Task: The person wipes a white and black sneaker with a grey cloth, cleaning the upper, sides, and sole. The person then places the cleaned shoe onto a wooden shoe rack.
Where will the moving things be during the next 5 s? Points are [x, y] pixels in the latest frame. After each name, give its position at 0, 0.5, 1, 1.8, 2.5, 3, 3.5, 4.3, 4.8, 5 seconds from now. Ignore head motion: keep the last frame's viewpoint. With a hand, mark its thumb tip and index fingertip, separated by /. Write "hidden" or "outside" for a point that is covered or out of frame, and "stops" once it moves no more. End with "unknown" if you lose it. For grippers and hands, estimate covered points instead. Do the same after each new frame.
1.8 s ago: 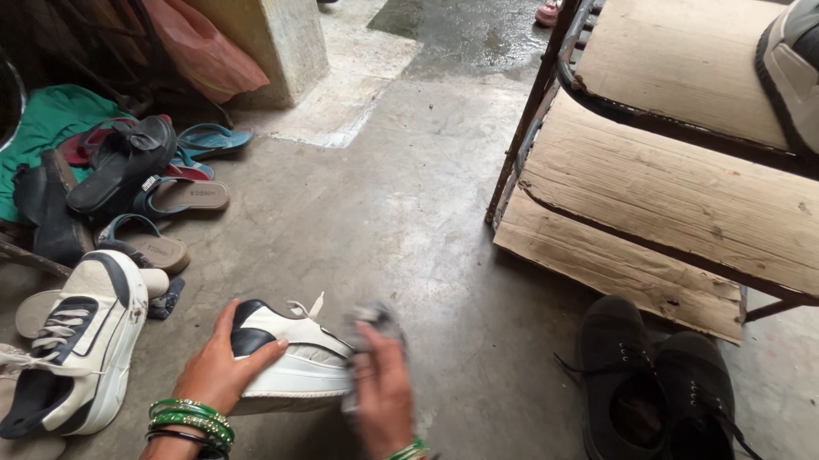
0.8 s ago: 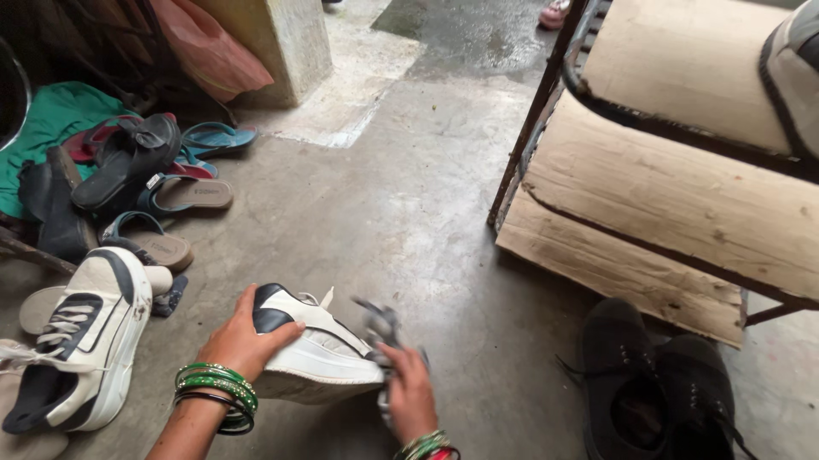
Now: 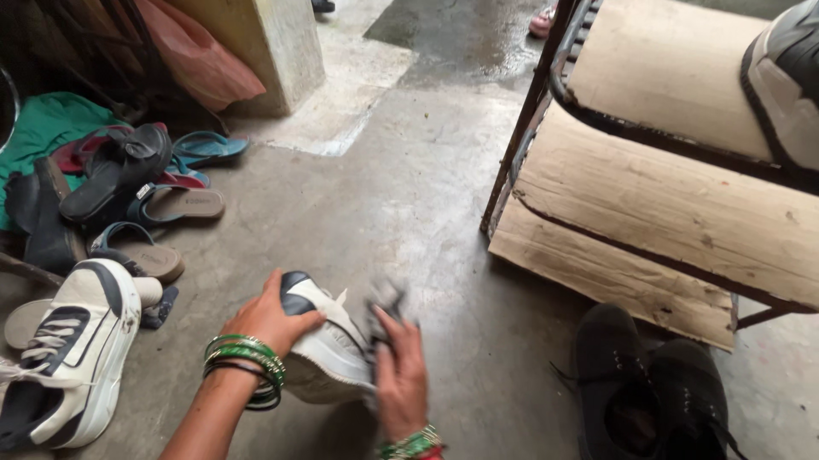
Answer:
white and black sneaker: [324, 342] [330, 347] [330, 342] [323, 340] [339, 346] [335, 365] [322, 391] [343, 385] [330, 373] [336, 369]
grey checked cloth: [384, 313] [405, 358] [395, 362] [373, 300] [372, 243] [367, 233] [383, 318] [352, 320] [311, 283] [393, 363]
left hand: [323, 322]/[273, 271] [323, 324]/[273, 272] [323, 323]/[275, 272] [314, 325]/[271, 270] [302, 282]/[302, 288] [302, 316]/[279, 249] [293, 362]/[259, 286] [327, 358]/[308, 266] [311, 333]/[305, 266] [307, 322]/[312, 295]
right hand: [386, 355]/[381, 319] [410, 369]/[404, 343] [408, 391]/[397, 363] [383, 348]/[372, 303] [389, 319]/[371, 273] [385, 273]/[353, 257] [406, 341]/[380, 318] [391, 365]/[372, 345] [370, 343]/[350, 321] [415, 363]/[403, 348]

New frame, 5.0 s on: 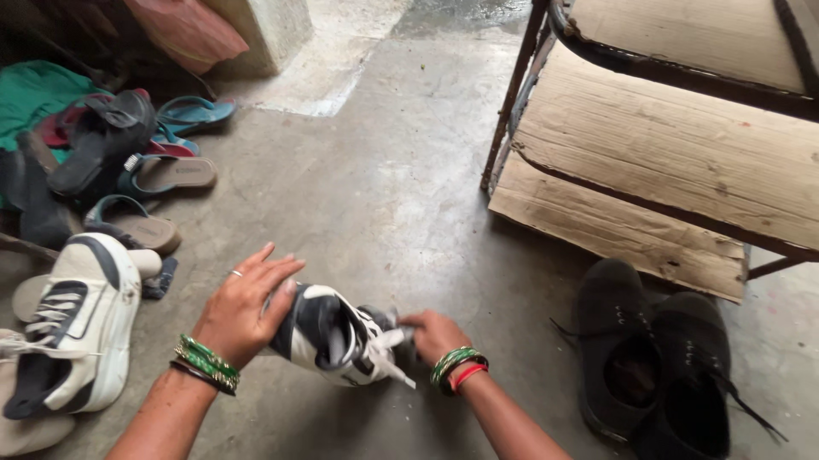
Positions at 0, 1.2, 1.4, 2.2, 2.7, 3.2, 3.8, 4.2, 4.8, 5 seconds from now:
white and black sneaker: [328, 335] [345, 302] [341, 314] [343, 307] [356, 329] [361, 327] [361, 326] [362, 321] [360, 326] [357, 326]
grey checked cloth: [390, 327] [371, 316] [441, 340] [431, 305] [381, 297] [390, 297] [399, 283] [431, 285] [407, 269] [402, 285]
left hand: [295, 289]/[300, 261] [338, 245]/[315, 238] [309, 254]/[291, 241] [311, 301]/[285, 266] [358, 360]/[352, 292] [364, 358]/[359, 301] stops
right hand: [412, 327]/[400, 312] [375, 382]/[360, 330] [436, 374]/[435, 337] [435, 324]/[440, 299] [400, 335]/[382, 299] [406, 339]/[394, 300] [412, 321]/[411, 289] [430, 308]/[448, 311] [403, 295]/[408, 279] [407, 334]/[404, 299]

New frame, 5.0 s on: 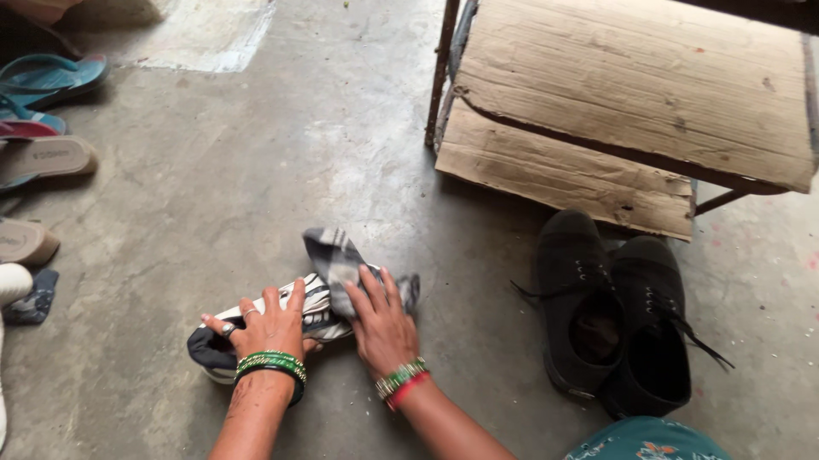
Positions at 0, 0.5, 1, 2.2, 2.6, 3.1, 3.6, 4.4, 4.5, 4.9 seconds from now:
white and black sneaker: [297, 317] [302, 312] [302, 305] [308, 304] [294, 321] [324, 257] [483, 266] [624, 138] [631, 120] [593, 80]
grey checked cloth: [343, 266] [354, 235] [372, 235] [389, 246] [428, 313] stops
left hand: [313, 349]/[296, 283] [327, 342]/[296, 281] [325, 336]/[297, 275] [332, 335]/[285, 284] [305, 334]/[256, 329] [322, 279]/[288, 263] [452, 309]/[428, 220] [600, 154]/[537, 134] [602, 121]/[539, 111] [570, 88]/[500, 79]
right hand: [355, 318]/[347, 280] [359, 256]/[373, 248] [361, 278]/[370, 232] [393, 275]/[405, 240] [284, 355]/[329, 313] [320, 344]/[373, 249] [495, 445]/[550, 216] [616, 229]/[634, 183] [617, 197]/[633, 166] [591, 101]/[611, 78]

